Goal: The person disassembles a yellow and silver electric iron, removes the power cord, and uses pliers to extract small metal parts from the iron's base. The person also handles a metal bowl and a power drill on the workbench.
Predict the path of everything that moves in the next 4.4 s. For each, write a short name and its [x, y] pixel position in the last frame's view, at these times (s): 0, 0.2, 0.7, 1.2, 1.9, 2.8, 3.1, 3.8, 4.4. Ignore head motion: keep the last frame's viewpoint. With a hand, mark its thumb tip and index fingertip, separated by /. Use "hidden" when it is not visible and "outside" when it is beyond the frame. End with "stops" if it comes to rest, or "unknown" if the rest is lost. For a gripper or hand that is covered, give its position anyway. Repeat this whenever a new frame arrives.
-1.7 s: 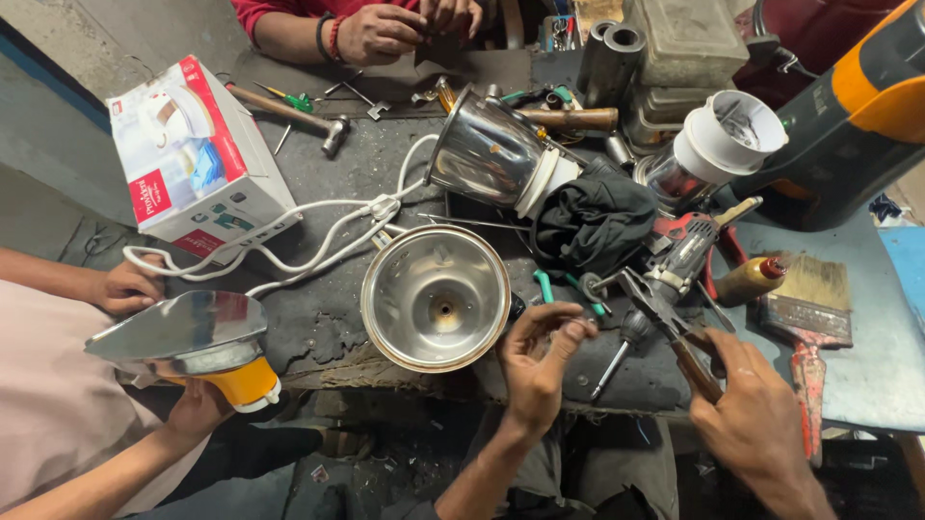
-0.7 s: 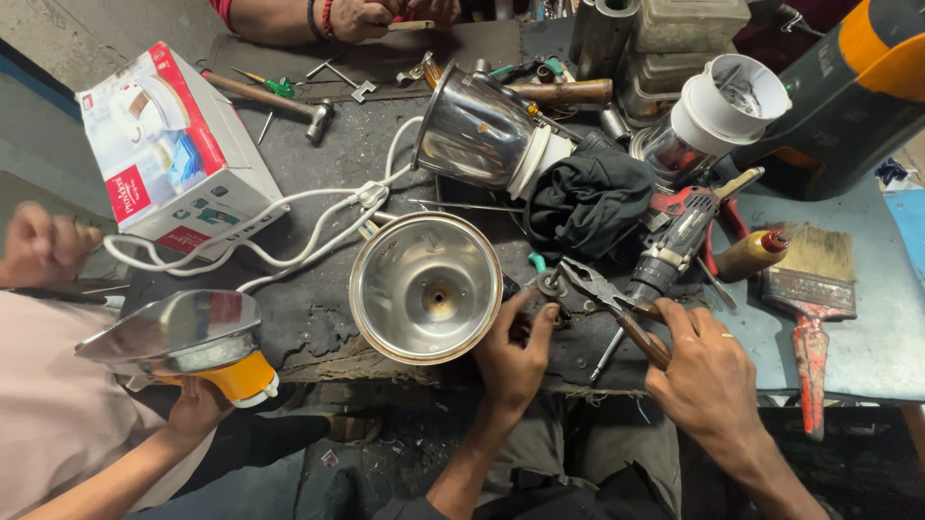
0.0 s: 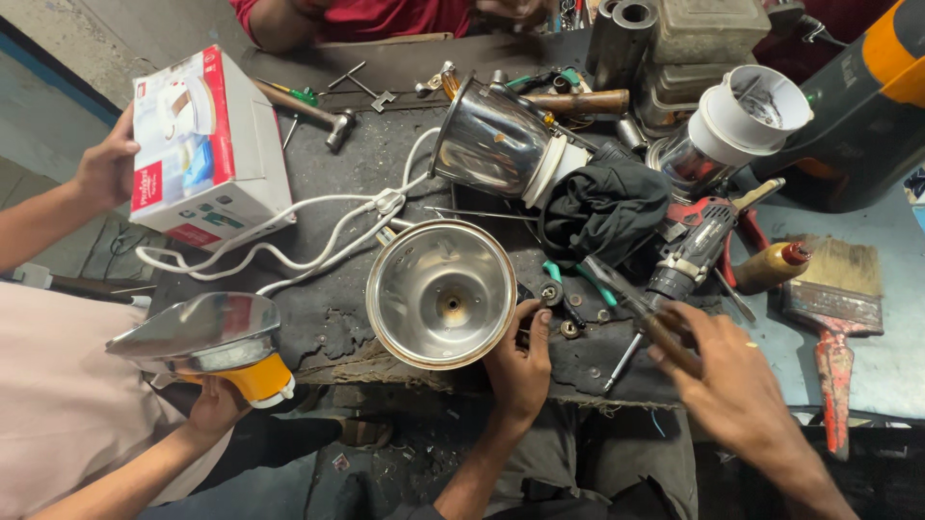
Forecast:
brown-handled pliers: [636, 306] [633, 298] [604, 286] [606, 320] stops
small metal shaft: [546, 303] [552, 306] [549, 318] [545, 327] [531, 333] [545, 320] [541, 315] [522, 335] [529, 330]
left hand: [547, 314]/[539, 304] [554, 317]/[545, 308] [551, 333]/[545, 326] [544, 341]/[545, 337] [526, 344]/[536, 353] [546, 331]/[538, 318] [543, 330]/[536, 321] [521, 341]/[519, 346] [533, 337]/[525, 342]
right hand: [654, 357]/[674, 305] [633, 338]/[684, 293] [594, 321]/[634, 274] [595, 295]/[613, 210] [558, 316]/[547, 275] [571, 309]/[561, 275] [557, 276]/[543, 223] [508, 269]/[489, 248] [519, 277]/[499, 246]

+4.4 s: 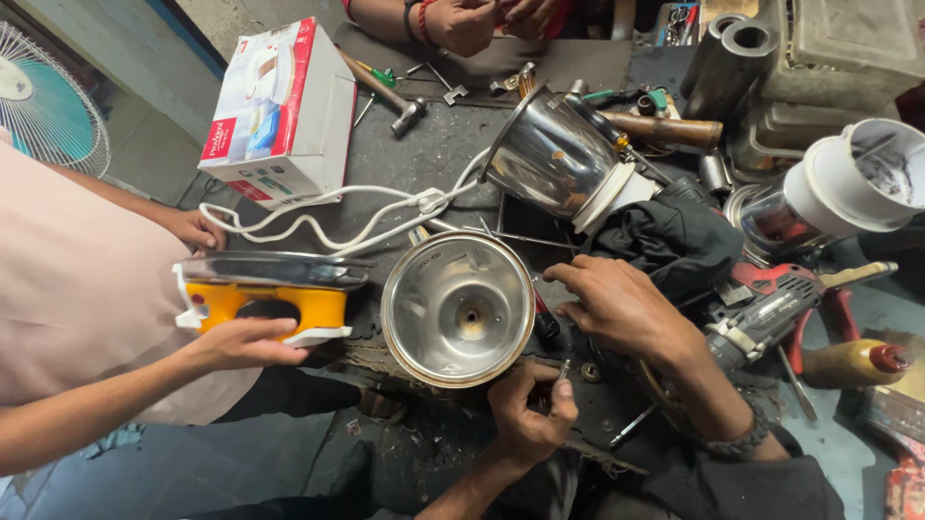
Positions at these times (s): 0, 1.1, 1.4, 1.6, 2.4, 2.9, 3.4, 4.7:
brown-handled pliers: [650, 381] [616, 328] [656, 323] [691, 326] stops
small metal shaft: [564, 371] [560, 370] [574, 368] [577, 371] [581, 367] [583, 362] [582, 366] [589, 376]
left hand: [567, 381]/[556, 383] [560, 381]/[554, 371] [572, 381]/[565, 370] [575, 379]/[573, 366] [580, 379]/[575, 363] [578, 377]/[580, 362] [580, 378]/[580, 364] [302, 229]/[329, 223]
right hand: [566, 311]/[551, 271] [622, 395]/[614, 350] [679, 360]/[662, 331] [648, 400]/[631, 369] [614, 397]/[616, 374] [680, 384]/[678, 363] [677, 400]/[676, 382] [639, 378]/[634, 360]

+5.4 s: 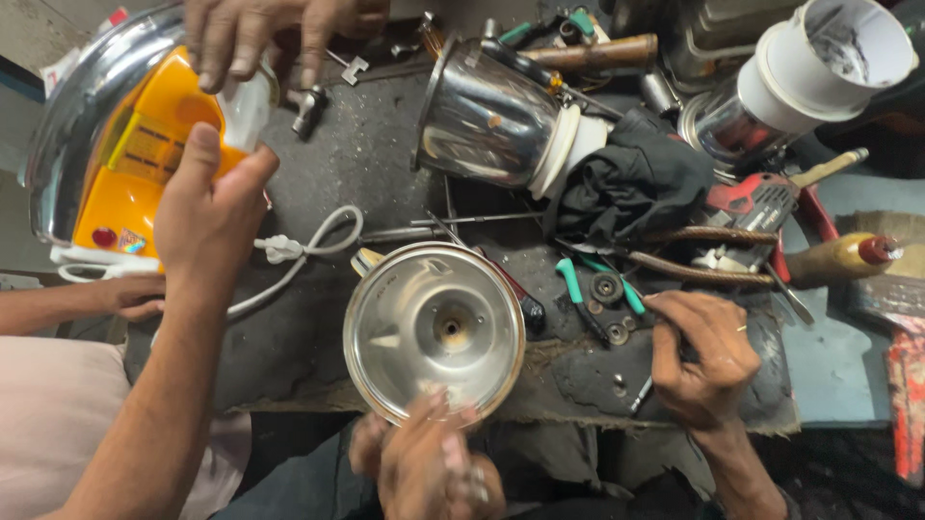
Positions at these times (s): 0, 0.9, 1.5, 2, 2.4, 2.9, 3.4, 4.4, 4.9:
small metal shaft: [474, 484] outside [220, 374] [369, 371] [500, 319] [631, 267] [581, 223] [387, 76] [378, 98]
short steel mixer jar: [434, 332] [263, 303] [281, 311] [271, 316] stops
tall steel mixer jar: [499, 121] [499, 121] [499, 121] [499, 121] [489, 121] [536, 164] [487, 157] [324, 93] [327, 130]
black cloth: [633, 186] [633, 186] [633, 186] [633, 186] [605, 187] [651, 184] [595, 221] [746, 117] [701, 130]
left hand: [188, 130]/[215, 153] outside/[161, 467] [216, 414]/[215, 374] [341, 376]/[355, 333] [414, 107]/[433, 120] [609, 271]/[592, 263] [573, 231]/[561, 213] [384, 95]/[360, 73] [380, 111]/[363, 99]
right hand: [663, 320]/[657, 301] [671, 314]/[663, 306] [663, 319]/[654, 305] [645, 228]/[677, 180] [636, 183]/[635, 144] [601, 200]/[617, 168] [604, 233]/[598, 168] [719, 202]/[792, 151] [688, 206]/[742, 164]

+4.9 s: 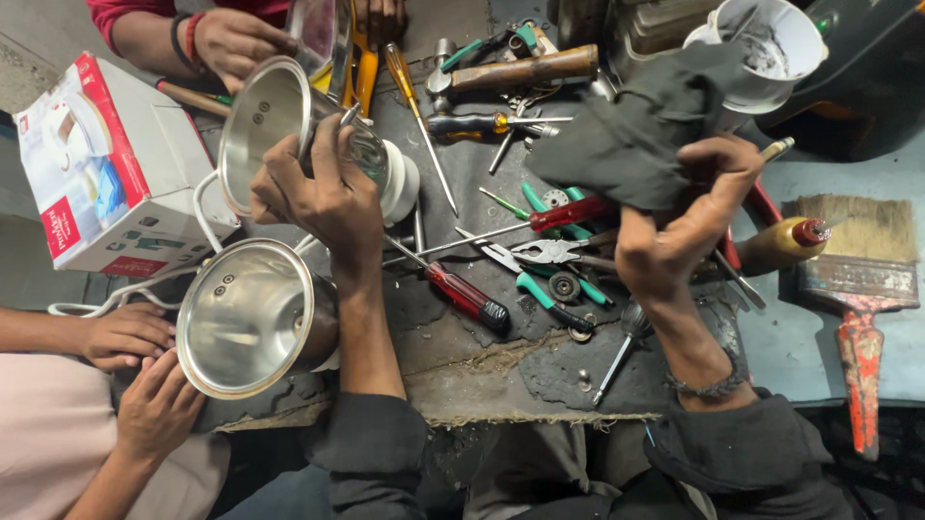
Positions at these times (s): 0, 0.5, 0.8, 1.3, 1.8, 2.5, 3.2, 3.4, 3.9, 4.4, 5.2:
small metal shaft: [350, 116] [397, 135] [483, 185] [479, 171] [482, 168] [505, 175] [461, 158] [464, 161] [470, 161] [474, 163] hidden
black cloth: [643, 130] [515, 187] [536, 185] [536, 185] [536, 185] [536, 185] [512, 176] [610, 69] [788, 87] [603, 124] [527, 191]
left hand: [352, 127]/[335, 117] [399, 151]/[384, 139] [476, 193]/[467, 180] [477, 180]/[474, 164] [481, 180]/[480, 165] [500, 187]/[500, 175] [462, 172]/[470, 164] [465, 172]/[473, 166] [470, 174]/[478, 168] [473, 174]/[481, 169] [487, 186]/[482, 173]
right hand: [639, 199]/[681, 159] [566, 227]/[531, 187] [569, 239]/[553, 214] [578, 388]/[578, 367] [621, 369]/[612, 354] [626, 318]/[613, 333] [520, 190]/[550, 177] [647, 116]/[653, 148] [845, 153]/[823, 77] [623, 141]/[647, 177] [408, 221]/[376, 120]

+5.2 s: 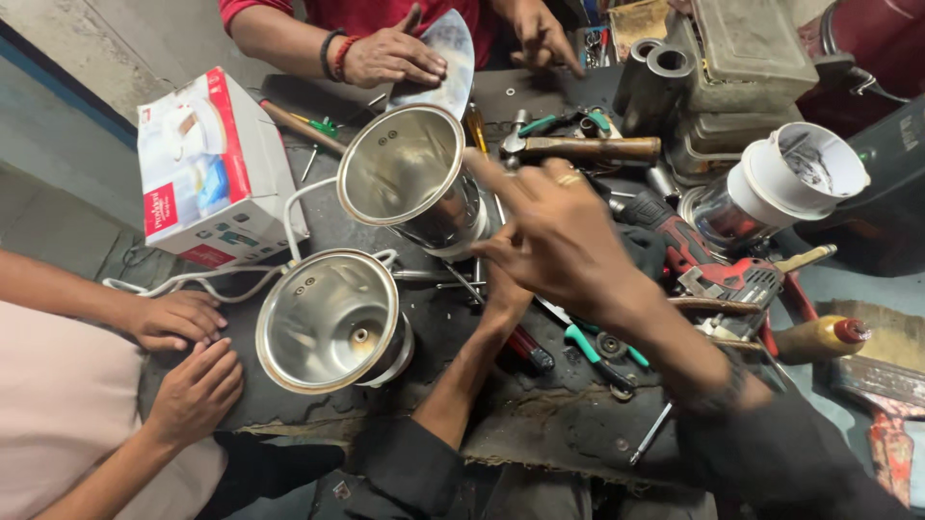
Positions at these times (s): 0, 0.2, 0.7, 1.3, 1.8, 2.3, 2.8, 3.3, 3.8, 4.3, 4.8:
small metal shaft: hidden hidden hidden [559, 213] [554, 212] [554, 212] [551, 213] [542, 204] [534, 203] [522, 202] [517, 204]
teal-handled cutters: [567, 121] [567, 121] [567, 121] [562, 115] [500, 157] stops
left hand: [543, 232]/[538, 220] [545, 239]/[535, 222] [540, 233]/[537, 214] [557, 223]/[562, 218] [554, 222]/[559, 218] [552, 222]/[557, 218] [548, 223]/[553, 218] [540, 216]/[547, 213] [532, 213]/[537, 209] [523, 213]/[532, 210] [516, 213]/[524, 211]
right hand: [486, 249]/[483, 160] [469, 227]/[442, 193] [476, 218]/[457, 171] [601, 109]/[622, 118] [559, 156]/[570, 153] [611, 110]/[610, 100] [588, 112]/[590, 101] [594, 80]/[596, 71] [577, 373]/[562, 365] [529, 68]/[533, 55] [455, 113]/[460, 106]

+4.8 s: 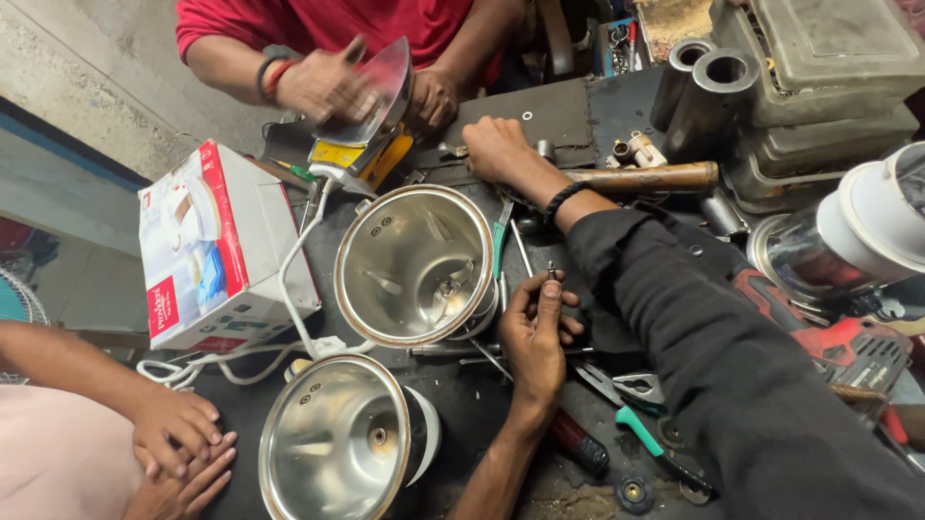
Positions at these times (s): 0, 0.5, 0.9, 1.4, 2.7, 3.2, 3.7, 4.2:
small metal shaft: [552, 272] [549, 270] [555, 270] [559, 267] [617, 294] [630, 310] [623, 322] [625, 323]
metal mixer blade: [454, 152] [488, 67] [597, 133] [601, 113] [672, 316] [626, 322] [615, 326] [613, 327]
left hand: [552, 284]/[561, 276] [549, 285]/[559, 275] [556, 285]/[565, 276] [559, 283]/[569, 274] [608, 303]/[620, 290] [613, 318]/[626, 311] [602, 318]/[624, 316] [613, 332]/[616, 309]
right hand: [472, 155]/[477, 146] [497, 85]/[499, 88] [593, 115]/[615, 121] [594, 95]/[593, 112] [689, 301]/[671, 303] [656, 317]/[647, 329] [643, 331]/[644, 348] [647, 334]/[642, 343]

